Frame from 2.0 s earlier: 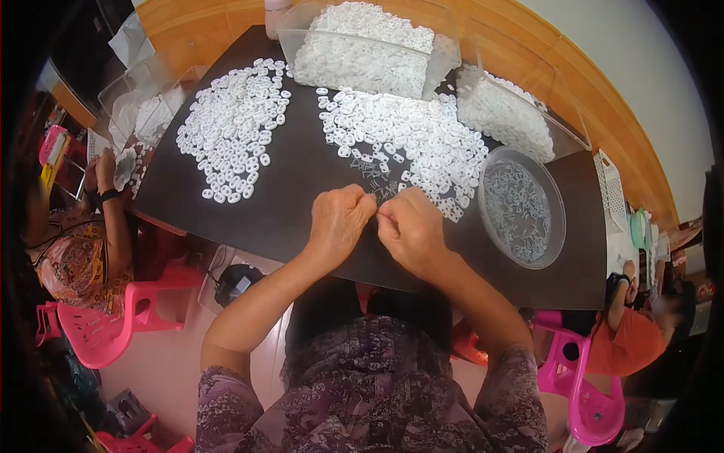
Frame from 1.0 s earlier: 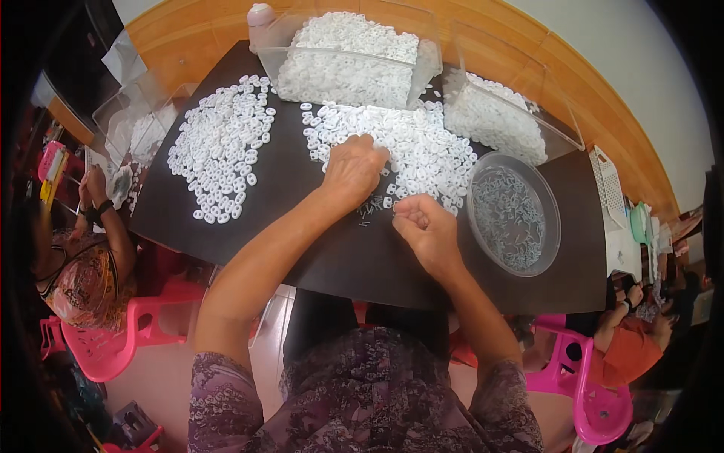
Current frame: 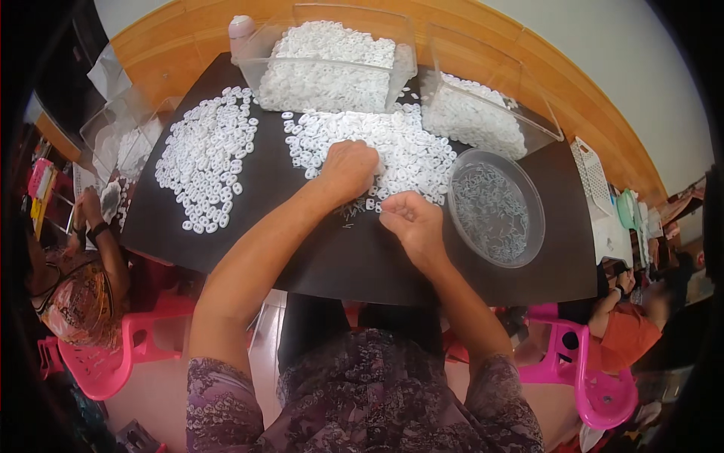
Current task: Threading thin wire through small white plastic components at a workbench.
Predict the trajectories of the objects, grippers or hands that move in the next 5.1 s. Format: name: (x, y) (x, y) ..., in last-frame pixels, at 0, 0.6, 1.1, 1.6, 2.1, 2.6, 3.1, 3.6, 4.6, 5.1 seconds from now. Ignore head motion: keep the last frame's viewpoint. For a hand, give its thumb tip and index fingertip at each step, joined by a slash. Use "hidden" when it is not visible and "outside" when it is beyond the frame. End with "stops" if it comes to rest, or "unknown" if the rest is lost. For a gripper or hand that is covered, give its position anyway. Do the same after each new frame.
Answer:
small white plastic shell: hidden (350, 222) (348, 236) (342, 237) (337, 243) (332, 245) (332, 247) (326, 240) (316, 228) (312, 228)
thin metal spring: (384, 210) (364, 222) (352, 234) (347, 234) (340, 240) (336, 244) (334, 245) (329, 238) (321, 224) (317, 223)
left hand: (364, 171)/(363, 166) (351, 213)/(351, 218) (347, 228)/(348, 233) (340, 228)/(342, 234) (335, 235)/(337, 240) (330, 238)/(331, 244) (328, 241)/(329, 246) (320, 242)/(321, 246) (310, 224)/(317, 223) (306, 225)/(312, 223)
right hand: (383, 216)/(384, 208) (369, 226)/(372, 214) (356, 239)/(357, 225) (353, 239)/(354, 222) (346, 245)/(345, 228) (342, 248)/(340, 231) (339, 250)/(337, 233) (333, 245)/(333, 233) (369, 163)/(372, 164) (359, 165)/(366, 162)

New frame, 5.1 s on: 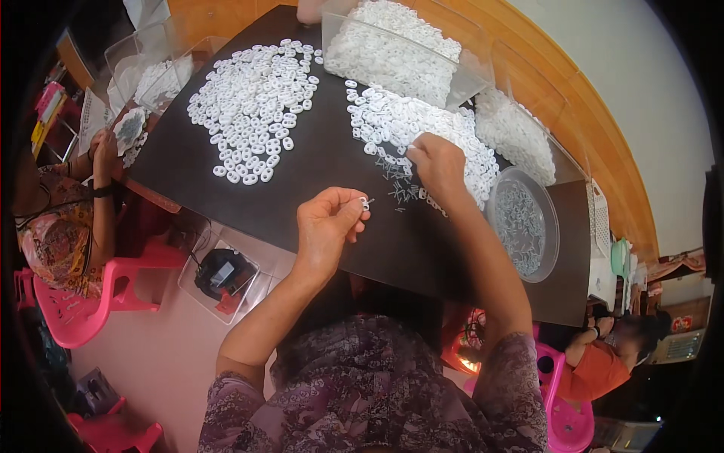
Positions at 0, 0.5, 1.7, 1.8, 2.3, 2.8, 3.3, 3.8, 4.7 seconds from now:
small white plastic shell: (364, 204) (374, 209) (375, 230) (375, 231) (379, 230) (375, 228) (376, 232) (372, 234) (367, 240)
small white plastic insert: hidden (396, 197) (380, 221) (381, 222) (377, 222) (376, 220) (376, 228) (372, 231) (367, 238)
left hand: (360, 199)/(364, 199) (370, 205)/(374, 205) (372, 225)/(372, 222) (373, 226)/(373, 223) (375, 230)/(377, 212) (366, 221)/(372, 209) (369, 234)/(373, 213) (364, 235)/(367, 217) (354, 236)/(360, 228)
right hand: (412, 153)/(419, 151) (405, 196)/(399, 187) (389, 221)/(385, 210) (389, 221)/(384, 211) (387, 222)/(382, 214) (377, 233)/(379, 212) (381, 239)/(383, 219) (376, 243)/(377, 223) (368, 243)/(375, 233)

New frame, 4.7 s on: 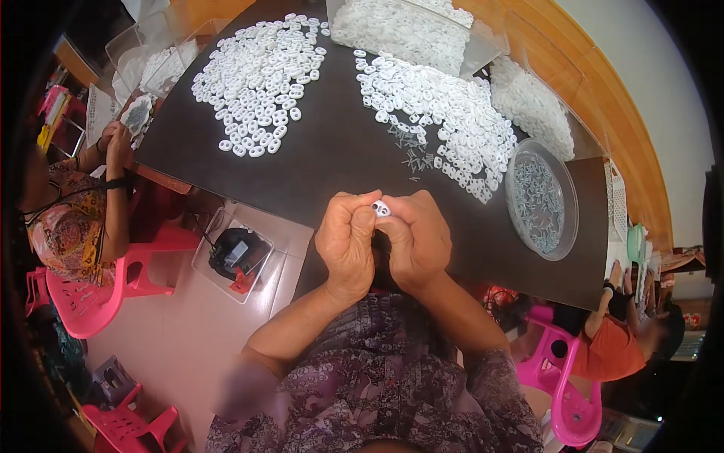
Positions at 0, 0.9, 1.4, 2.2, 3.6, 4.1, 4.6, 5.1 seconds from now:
small white plastic shell: (381, 210) (374, 211) (425, 176) (587, 80) hidden hidden hidden hidden
small white plastic insert: (381, 207) (374, 210) (425, 175) (587, 80) hidden hidden hidden hidden
left hand: (368, 205)/(374, 197) (361, 205)/(367, 200) (385, 213)/(397, 188) outside (363, 143)/(365, 135) (385, 125)/(385, 125) (400, 119)/(401, 117) (419, 160)/(416, 155)
right hand: (382, 213)/(389, 201) (370, 216)/(380, 204) (436, 180)/(442, 169) (584, 73)/(586, 71) (424, 186)/(426, 186) (429, 190)/(432, 183) (428, 188)/(429, 182) (437, 185)/(437, 177)

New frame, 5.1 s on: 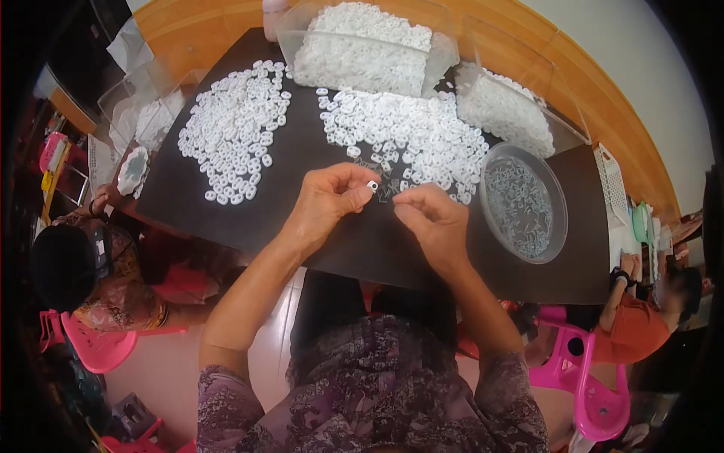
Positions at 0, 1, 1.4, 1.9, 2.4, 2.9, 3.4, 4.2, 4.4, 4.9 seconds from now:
small white plastic shell: (372, 186) (365, 219) (361, 219) (357, 218) (356, 218) (356, 215) (356, 209) (355, 216) (349, 215) (344, 219)
small white plastic insert: hidden hidden hidden hidden hidden hidden (397, 190) (367, 215) (363, 211) (361, 209)
thin metal spring: (393, 204) (371, 220) (366, 221) (363, 220) (365, 217) (366, 215) (365, 210) (360, 217) (355, 216) (351, 218)
left hand: (375, 189)/(374, 184) (366, 218)/(364, 220) (362, 222)/(362, 221) (356, 218)/(361, 218) (358, 217)/(361, 218) (355, 213)/(359, 212) (355, 206)/(359, 201) (354, 215)/(358, 208) (348, 215)/(352, 208) (346, 220)/(348, 212)
right hand: (401, 209)/(398, 202) (376, 225)/(376, 211) (374, 223)/(373, 212) (374, 221)/(372, 212) (371, 219)/(370, 216) (432, 173)/(434, 166) (405, 191)/(402, 180) (372, 202)/(364, 212) (371, 205)/(362, 210) (367, 209)/(362, 202)

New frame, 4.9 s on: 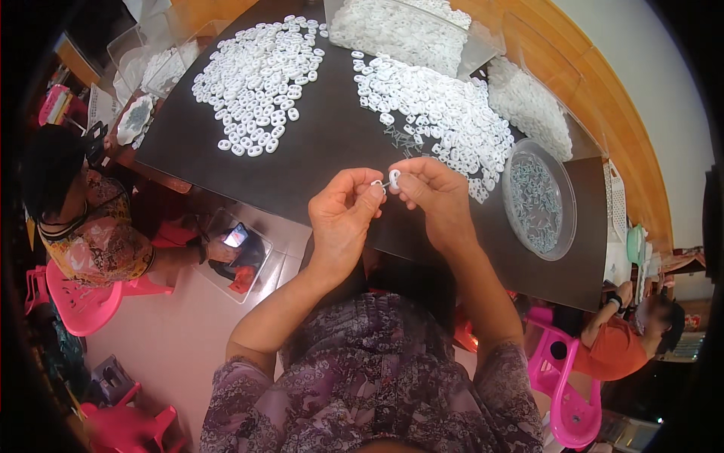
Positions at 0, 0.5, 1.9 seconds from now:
right hand: (401, 178)/(394, 171) (397, 179)/(390, 169) (389, 199)/(389, 176)

